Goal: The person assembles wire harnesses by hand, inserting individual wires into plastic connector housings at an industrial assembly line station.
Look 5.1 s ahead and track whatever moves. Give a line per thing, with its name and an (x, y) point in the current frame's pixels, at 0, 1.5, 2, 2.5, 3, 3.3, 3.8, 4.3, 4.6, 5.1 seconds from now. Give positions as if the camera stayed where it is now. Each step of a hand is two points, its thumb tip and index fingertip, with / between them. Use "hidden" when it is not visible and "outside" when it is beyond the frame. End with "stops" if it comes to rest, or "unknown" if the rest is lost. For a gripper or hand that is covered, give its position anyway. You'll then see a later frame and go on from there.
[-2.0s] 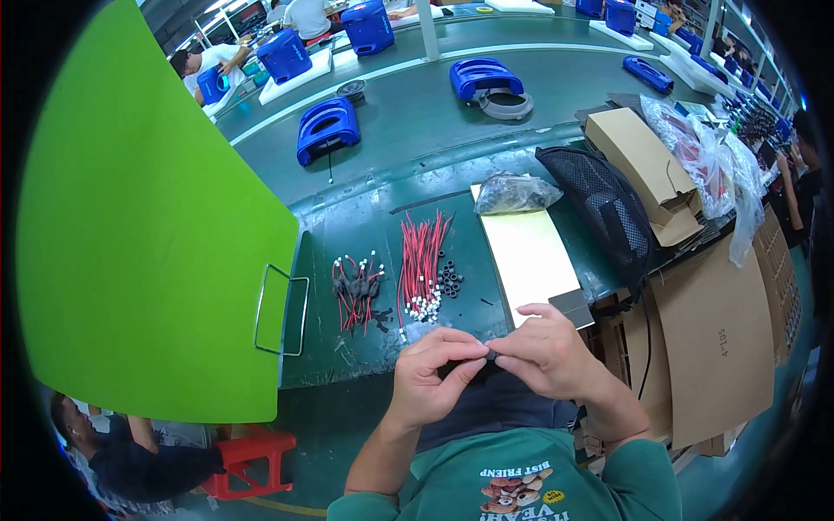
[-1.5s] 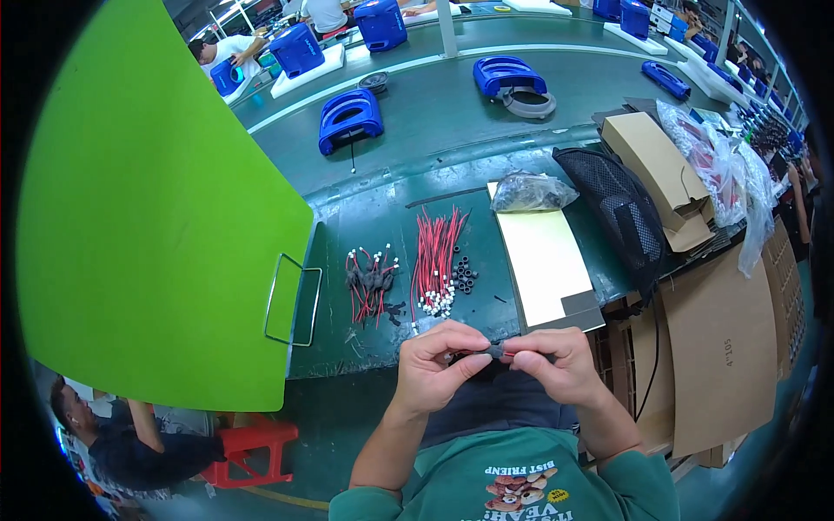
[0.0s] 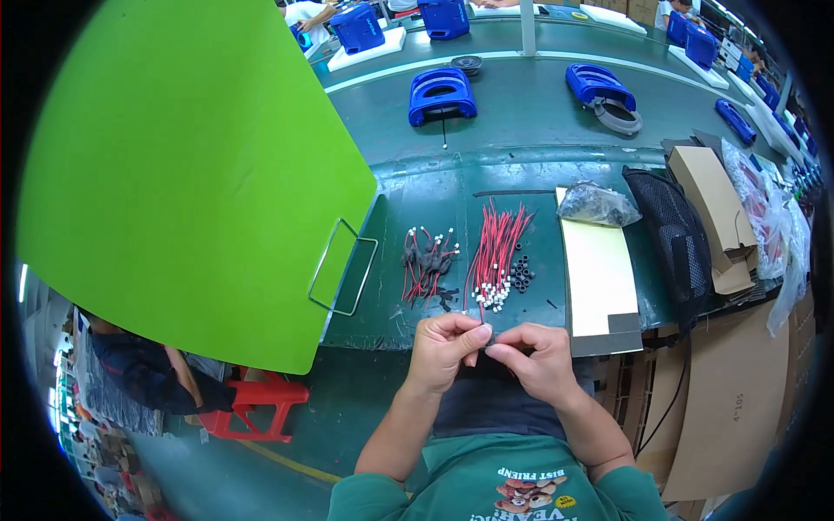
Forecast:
red wire harness with foam-wrapped core: (489, 343) (412, 256) (416, 260) (484, 333) (479, 345) (476, 346) (480, 330) (443, 293) (410, 261) hidden
left hand: (482, 327)/(482, 323) (406, 269)/(407, 265) (410, 275)/(410, 277) (449, 327)/(452, 320) (471, 341)/(480, 348) (471, 344)/(485, 348) (440, 347)/(482, 359) (422, 307)/(427, 302) (406, 278)/(402, 276) (428, 269)/(404, 266)

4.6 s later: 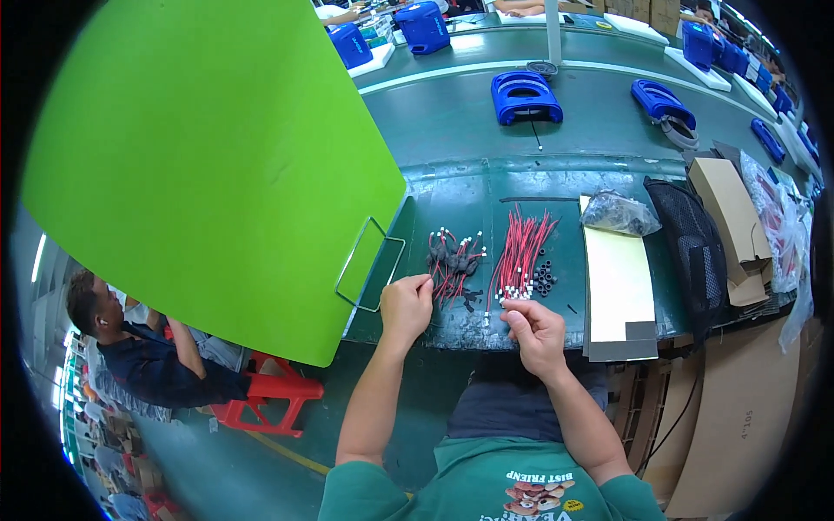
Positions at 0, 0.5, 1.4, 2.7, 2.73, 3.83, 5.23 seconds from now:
bunch of foam-wrapped wire harnesses: (456, 262) (446, 251) stops
red wire with white connector: (491, 280) (491, 280) (542, 321) (564, 346) (564, 346) (558, 344) (566, 345)
small black ferrite ring: hidden hidden hidden (548, 307) (547, 307) (576, 341) (557, 347)
left hand: (431, 278)/(427, 276) (452, 270)/(429, 266) (512, 355)/(508, 354) (539, 299)/(546, 291) (537, 300)/(544, 292) (561, 339)/(568, 336) (549, 342)/(551, 342)
right hand: (512, 312)/(506, 303) (502, 316)/(501, 310) (543, 316)/(531, 304) (558, 349)/(550, 355) (557, 349)/(549, 355) (570, 343)/(569, 331) (572, 357)/(580, 361)

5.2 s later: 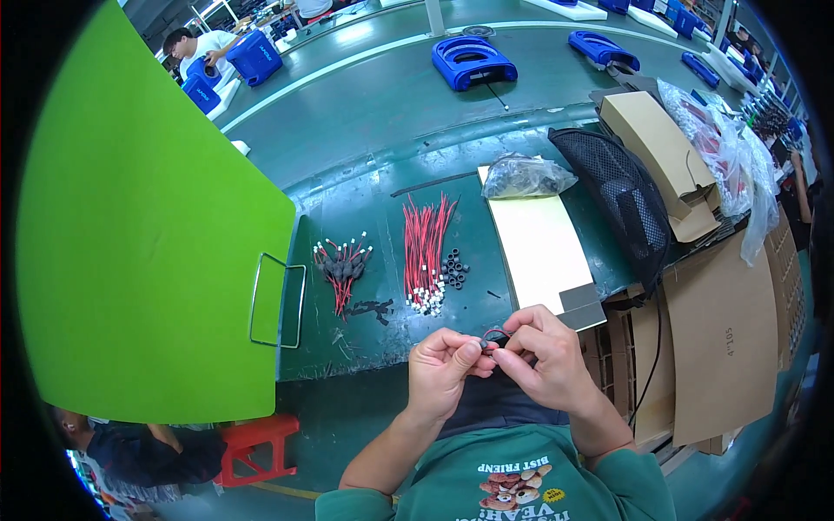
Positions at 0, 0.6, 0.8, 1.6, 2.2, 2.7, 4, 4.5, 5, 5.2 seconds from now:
red wire with white connector: (491, 343) (488, 344) (490, 344) (501, 358) (498, 360) (475, 341) (495, 342) (531, 296) (528, 270) (528, 270)
small black ferrite ring: (483, 345) (482, 347) (485, 344) (499, 367) (501, 367) (476, 342) (489, 346) (528, 293) (528, 268) (527, 268)
dark gray adhesive foam strip: (579, 297) (579, 297) (579, 297) (579, 297) (579, 297) (579, 297) (579, 297) (579, 297) (602, 282) (612, 275)
left hand: (472, 342)/(475, 341) (469, 338)/(472, 337) (471, 338)/(475, 334) (490, 362)/(499, 357) (491, 365)/(504, 359) (466, 344)/(479, 335) (471, 345)/(475, 332) (536, 300)/(542, 298) (532, 280)/(533, 279) (529, 280)/(532, 281)
right hand: (503, 352)/(514, 353) (487, 365)/(496, 354) (491, 359)/(499, 347) (508, 325)/(506, 327) (512, 307)/(502, 303) (483, 362)/(486, 360) (528, 309)/(524, 314) (561, 326)/(563, 318) (565, 304)/(564, 296) (572, 302)/(576, 296)

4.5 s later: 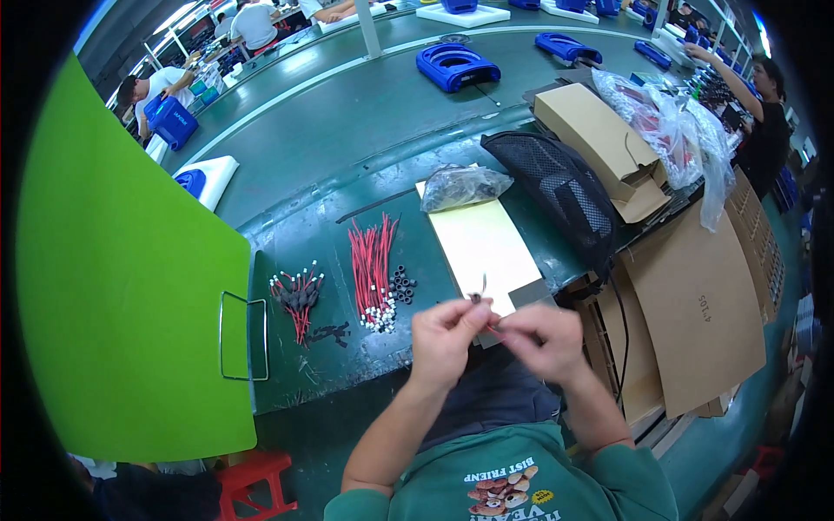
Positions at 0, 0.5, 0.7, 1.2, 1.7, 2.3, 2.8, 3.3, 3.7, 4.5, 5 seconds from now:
red wire with white connector: (478, 301) (477, 276) (476, 276) (468, 271) (481, 298) (483, 316) (484, 320) (486, 330) (485, 325) (479, 341) (484, 355)
small black ferrite ring: (476, 298) (476, 275) (475, 274) (467, 270) (480, 298) (482, 318) (483, 326) (484, 334) hidden hidden hidden
dark gray adhesive foam strip: (529, 294) (551, 276) (560, 268) (583, 247) (503, 302) (505, 313) (503, 323) (506, 330) (502, 324) (490, 343) (488, 352)
left hand: (484, 304)/(491, 301) (481, 286)/(483, 284) (479, 286)/(482, 286) (477, 283)/(480, 279) (492, 315)/(498, 300) (493, 327)/(495, 299) (468, 321)/(484, 309) (497, 350)/(494, 304) (484, 344)/(487, 314) (471, 361)/(481, 342) (486, 349)/(496, 331)
right hand: (514, 326)/(514, 317) (519, 304)/(516, 296) (525, 300)/(528, 294) (620, 264)/(609, 243) (551, 316)/(527, 287) (548, 324)/(526, 294) (550, 326)/(529, 301) (547, 329)/(527, 307) (548, 321)/(528, 302) (511, 333)/(509, 317) (502, 371)/(500, 362)

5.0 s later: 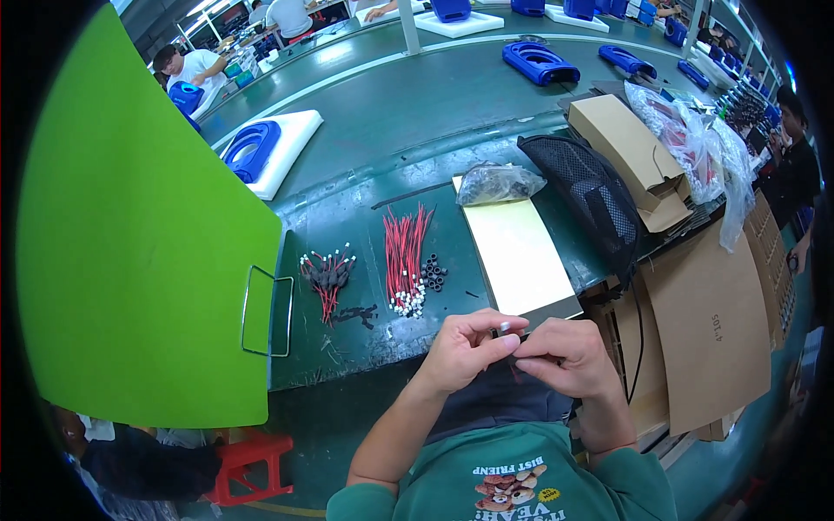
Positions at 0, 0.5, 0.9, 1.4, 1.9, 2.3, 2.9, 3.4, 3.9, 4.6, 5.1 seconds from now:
red wire with white connector: (508, 344) (500, 339) (495, 334) (498, 338) (499, 334) (509, 326) (507, 331) (511, 330) (518, 342) (510, 339) (496, 341)
dark gray adhesive foam strip: (513, 341) (504, 341) (500, 335) (508, 338) (515, 334) (520, 329) (535, 322) (514, 327) (518, 339) (508, 339) (496, 341)
left hand: (511, 339)/(522, 323) (498, 312)/(501, 311) (487, 300)/(494, 306) (481, 305)/(497, 307) (487, 330)/(500, 305) (512, 347)/(518, 331) (501, 345)/(508, 337) (503, 346)/(506, 338) (504, 364)/(505, 341) (465, 331)/(485, 328) (487, 342)/(485, 325)
right hand: (525, 361)/(524, 351) (525, 355)/(519, 348) (523, 355)/(516, 347) (530, 345)/(531, 332) (534, 335)/(533, 318) (539, 324)/(535, 312) (567, 317)/(564, 303) (519, 332)/(520, 312) (526, 338)/(528, 319) (521, 344)/(523, 327) (505, 349)/(509, 331)

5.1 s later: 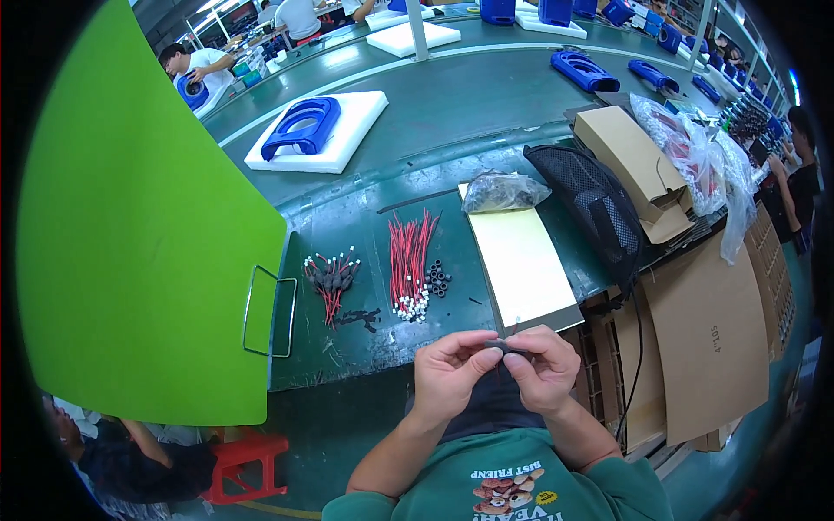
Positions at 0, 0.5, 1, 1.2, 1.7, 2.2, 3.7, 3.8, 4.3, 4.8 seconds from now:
red wire with white connector: (500, 346) (488, 337) (470, 329) (471, 328) (479, 329) (480, 326) (481, 341) (458, 337) (316, 283) (318, 278)
dark gray adhesive foam strip: (500, 346) (488, 337) (470, 329) (471, 328) (479, 329) (481, 326) hidden (458, 337) (316, 283) (318, 278)
left hand: (491, 347)/(490, 331) (479, 339)/(469, 327) (472, 321)/(474, 315) (470, 320)/(475, 311) (481, 320)/(480, 306) (470, 325)/(470, 317) (469, 340)/(484, 357) (433, 334)/(448, 346) (317, 285)/(321, 289) (326, 297)/(324, 301)
right hand: (508, 354)/(513, 336) (501, 346)/(501, 327) (483, 351)/(488, 320) (483, 351)/(490, 315) (478, 356)/(495, 311) (473, 367)/(496, 312) (477, 335)/(481, 335) (477, 323)/(474, 314) (512, 266)/(514, 258) (511, 267)/(522, 278)

